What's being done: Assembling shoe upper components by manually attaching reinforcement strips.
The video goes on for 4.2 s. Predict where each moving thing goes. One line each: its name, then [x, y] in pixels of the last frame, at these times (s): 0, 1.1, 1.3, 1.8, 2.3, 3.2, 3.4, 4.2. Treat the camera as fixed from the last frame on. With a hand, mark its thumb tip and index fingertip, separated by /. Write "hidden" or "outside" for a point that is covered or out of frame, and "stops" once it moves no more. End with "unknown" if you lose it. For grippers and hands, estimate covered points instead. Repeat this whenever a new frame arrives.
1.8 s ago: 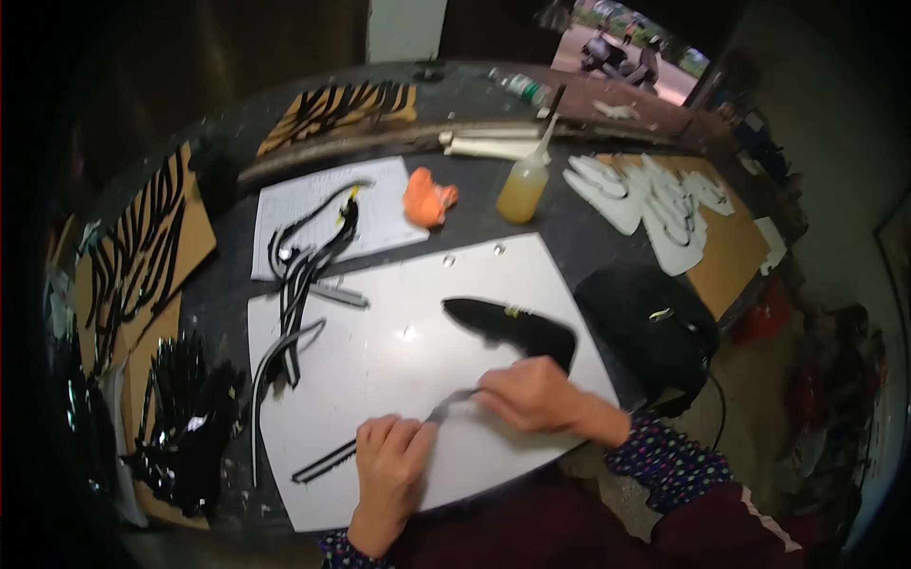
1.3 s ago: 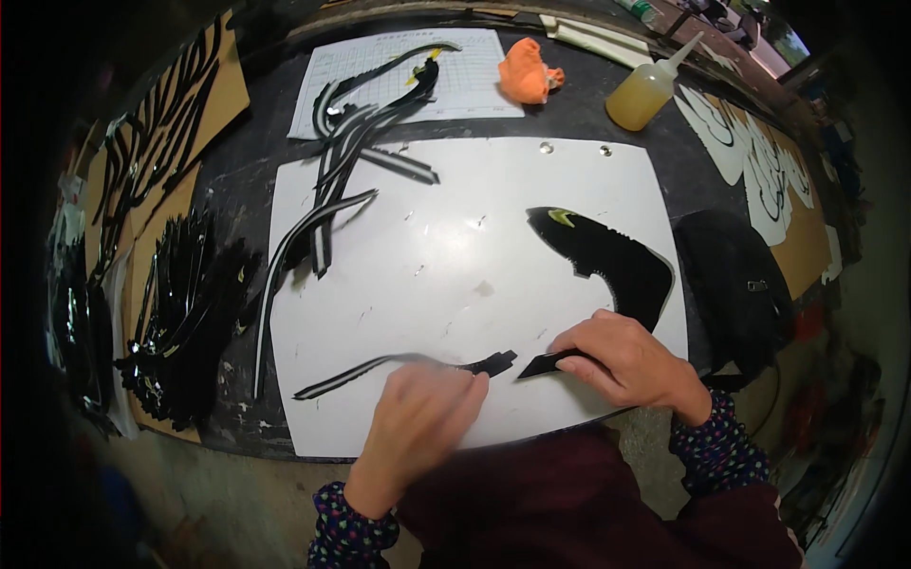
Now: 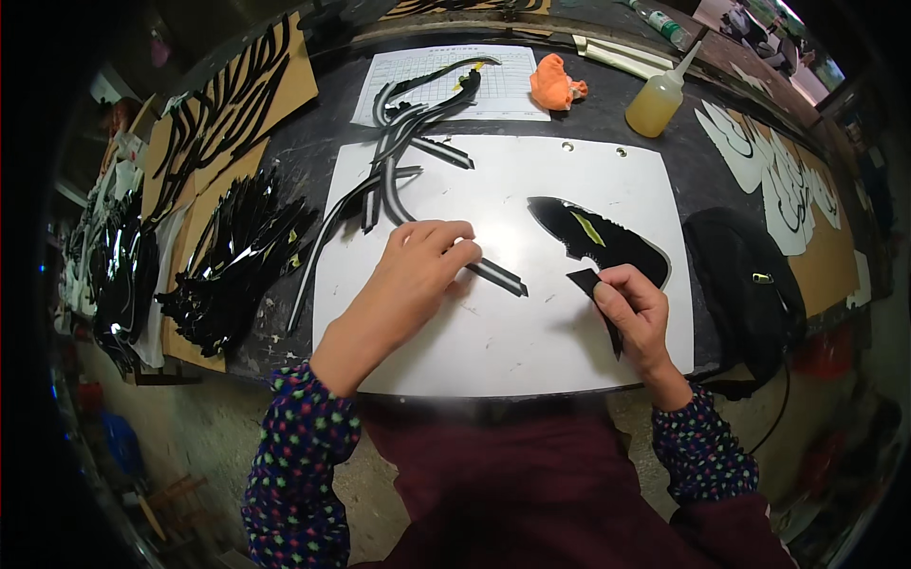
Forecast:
black shoe upper piece: [623, 249] [632, 249] [630, 248] [599, 249] stops
curved black and gray reinforcement strip: [414, 230] [418, 241] [410, 263] [381, 313] [382, 319] stops
left hand: [458, 272]/[470, 255] [465, 290]/[478, 270] [465, 289]/[478, 274] [450, 349]/[468, 329] [453, 356]/[472, 329] stops
right hand: [595, 291]/[592, 289] [573, 321]/[575, 312] [576, 326]/[577, 317] [533, 343]/[538, 336] [527, 329]/[538, 330] [536, 359]/[534, 319] stops

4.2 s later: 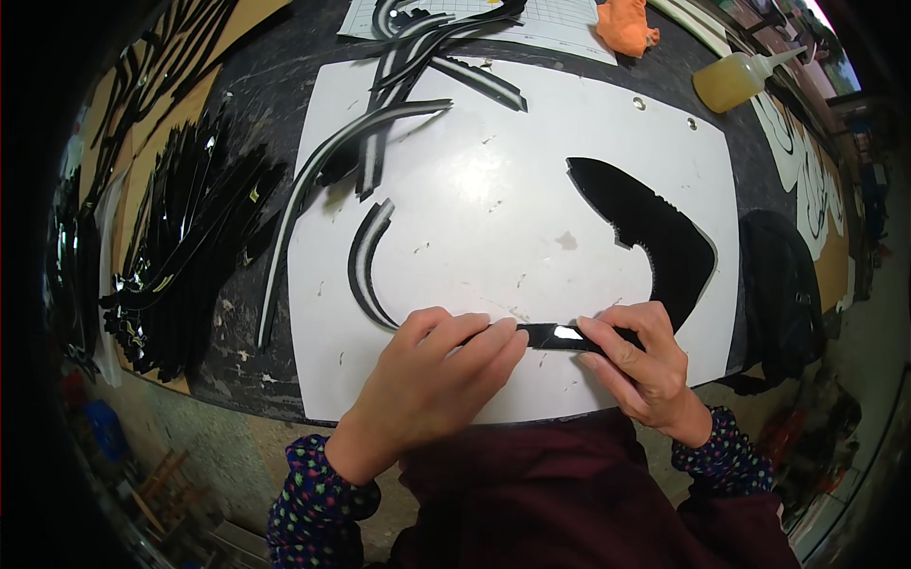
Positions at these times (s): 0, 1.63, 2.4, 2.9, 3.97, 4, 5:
right hand: [585, 357]/[585, 318] [585, 356]/[577, 317] [589, 351]/[571, 318] [591, 349]/[570, 317] [584, 354]/[571, 318] [584, 351]/[573, 317] [588, 335]/[582, 320]

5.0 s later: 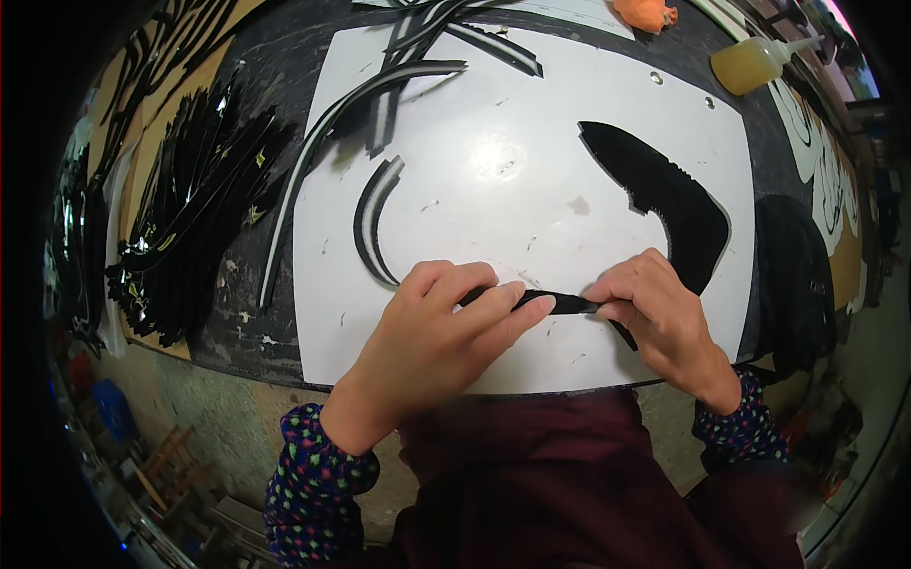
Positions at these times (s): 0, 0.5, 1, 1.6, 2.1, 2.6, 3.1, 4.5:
curved black and gray reinforcement strip: [394, 284] [399, 282] [401, 287] [399, 282] [411, 274] stops
left hand: [496, 330]/[543, 303] [497, 328]/[547, 304] [493, 330]/[547, 296] [510, 322]/[554, 290] [551, 306]/[549, 304] [546, 310]/[545, 302] [559, 296]/[547, 295] [561, 296]/[548, 295]
right hand: [602, 308]/[596, 291] [602, 304]/[596, 286] [589, 300]/[590, 290] [592, 303]/[597, 297] [585, 314]/[586, 295] [595, 323]/[583, 314] [591, 320]/[585, 300] [580, 320]/[592, 300]

